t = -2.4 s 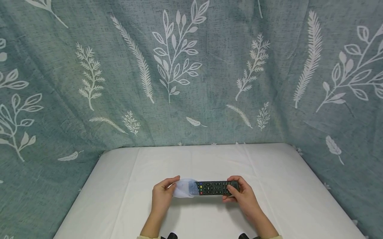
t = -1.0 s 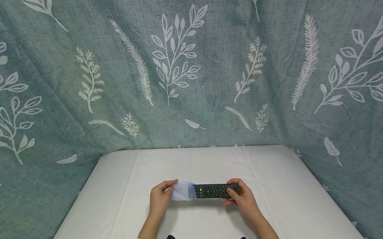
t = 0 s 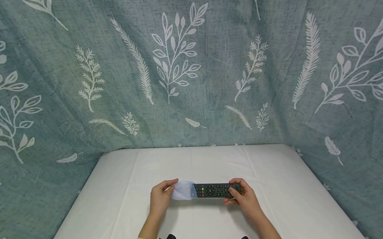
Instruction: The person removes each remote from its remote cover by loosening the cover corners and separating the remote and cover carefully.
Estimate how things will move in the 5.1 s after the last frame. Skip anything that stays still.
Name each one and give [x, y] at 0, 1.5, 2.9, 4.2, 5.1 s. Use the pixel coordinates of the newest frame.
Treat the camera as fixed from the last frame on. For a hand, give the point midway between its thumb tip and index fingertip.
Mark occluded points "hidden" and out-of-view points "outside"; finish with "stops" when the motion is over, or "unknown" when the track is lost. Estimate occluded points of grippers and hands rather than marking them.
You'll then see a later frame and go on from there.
black remote control: [215, 191] [225, 187] [225, 184] [221, 187] [222, 188]
left hand: [180, 182] [177, 180] [184, 184] [188, 186] [191, 187]
right hand: [232, 183] [241, 181] [239, 185] [233, 185] [226, 185]

